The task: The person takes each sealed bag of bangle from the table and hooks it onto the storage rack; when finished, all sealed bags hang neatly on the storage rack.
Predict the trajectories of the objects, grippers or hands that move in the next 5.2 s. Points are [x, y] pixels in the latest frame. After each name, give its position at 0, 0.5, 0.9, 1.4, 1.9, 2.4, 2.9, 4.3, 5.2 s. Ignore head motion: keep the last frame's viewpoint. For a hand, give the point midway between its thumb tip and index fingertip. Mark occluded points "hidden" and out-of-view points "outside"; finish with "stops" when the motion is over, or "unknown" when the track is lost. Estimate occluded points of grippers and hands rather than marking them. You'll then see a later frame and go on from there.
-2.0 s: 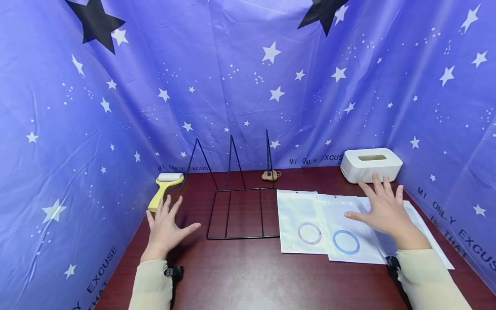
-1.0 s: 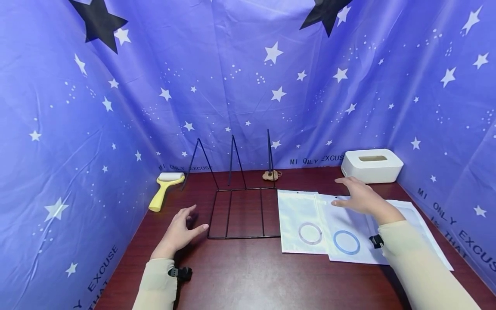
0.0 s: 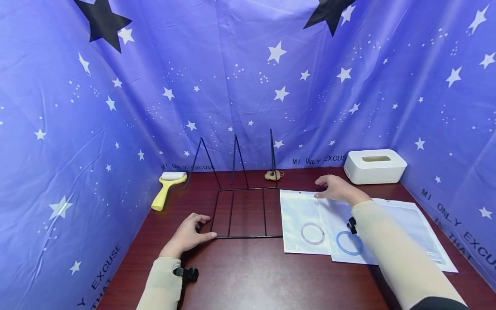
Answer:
sealed bag with pale pink bangle: [305, 221] [305, 221] [305, 221] [305, 221] [304, 221] [303, 219] [299, 218] [294, 217] [289, 226]
right hand: [320, 191] [314, 192] [313, 196] [312, 196] [313, 196] [312, 194] [305, 187] [312, 185] [314, 197]

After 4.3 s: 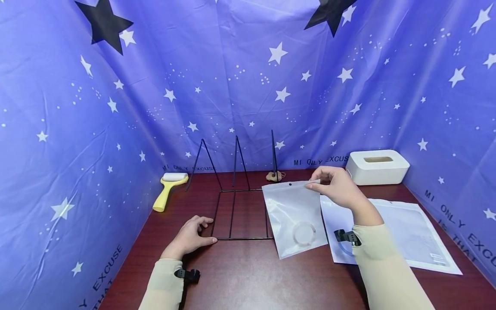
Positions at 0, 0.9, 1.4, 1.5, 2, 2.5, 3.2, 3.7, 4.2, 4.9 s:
sealed bag with pale pink bangle: [295, 218] [291, 227] [288, 232] [287, 231] [281, 223] [272, 224] [255, 223] [247, 217] [240, 214] [234, 214]
left hand: [218, 232] [218, 232] [218, 233] [217, 233] [218, 234] [217, 233] [217, 233] [217, 234] [213, 232] [196, 228]
right hand: [314, 186] [315, 198] [313, 199] [312, 199] [310, 196] [301, 195] [283, 196] [275, 191] [266, 191] [258, 191]

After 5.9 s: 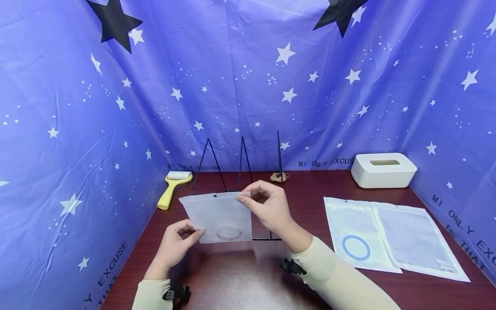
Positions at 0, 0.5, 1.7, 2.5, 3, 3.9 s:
sealed bag with pale pink bangle: [219, 217] [210, 216] [196, 213] [197, 210] [199, 204] [203, 190]
left hand: [204, 233] [195, 229] [181, 225] [183, 223] [184, 217] [188, 201]
right hand: [244, 197] [238, 199] [223, 195] [225, 196] [226, 189] [228, 175]

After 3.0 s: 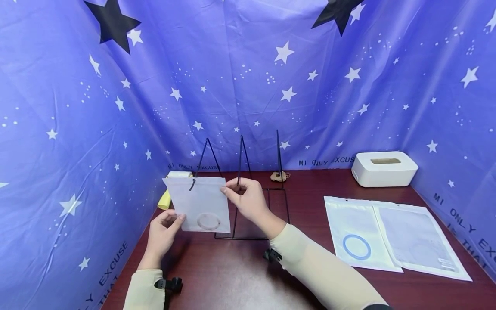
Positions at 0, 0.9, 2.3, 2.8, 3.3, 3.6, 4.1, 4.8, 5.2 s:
sealed bag with pale pink bangle: [199, 204] [203, 190] [208, 175] stops
left hand: [184, 217] [188, 201] [194, 187] [194, 186] [194, 186] [195, 187] [194, 189] [191, 193] [192, 202]
right hand: [225, 189] [228, 175] [231, 158] [231, 158] [230, 158] [231, 159] [233, 161] [246, 169] [264, 174]

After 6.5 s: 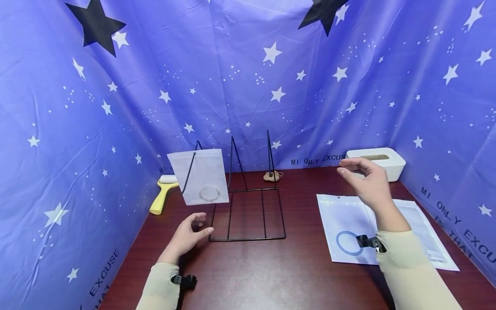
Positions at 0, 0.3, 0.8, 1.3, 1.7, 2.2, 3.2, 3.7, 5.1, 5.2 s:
sealed bag with blue bangle: [350, 228] [350, 228] [350, 228] [350, 228] [350, 228] [350, 228] [350, 228] [349, 228] [339, 220] [337, 217]
left hand: [212, 222] [213, 226] [215, 229] stops
right hand: [345, 166] [359, 163] [367, 164] [363, 171] [359, 175] [356, 178] [356, 196] [355, 200] [347, 193] [345, 190]

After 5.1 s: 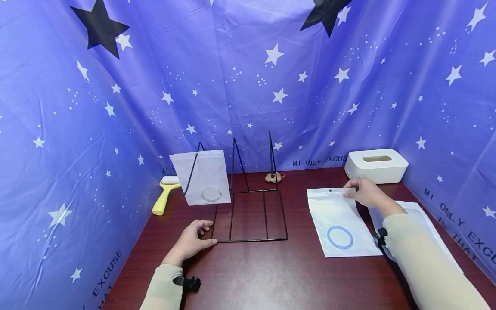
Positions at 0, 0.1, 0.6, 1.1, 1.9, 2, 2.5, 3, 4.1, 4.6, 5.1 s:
sealed bag with blue bangle: [341, 221] [339, 219] [336, 211] [337, 209] [339, 204] [339, 202] [345, 200] [339, 201] [319, 205] [309, 206] [297, 210]
right hand: [349, 194] [348, 192] [349, 182] [358, 181] [366, 179] [367, 178] [372, 176] [371, 177] [354, 181] [343, 183] [327, 186]

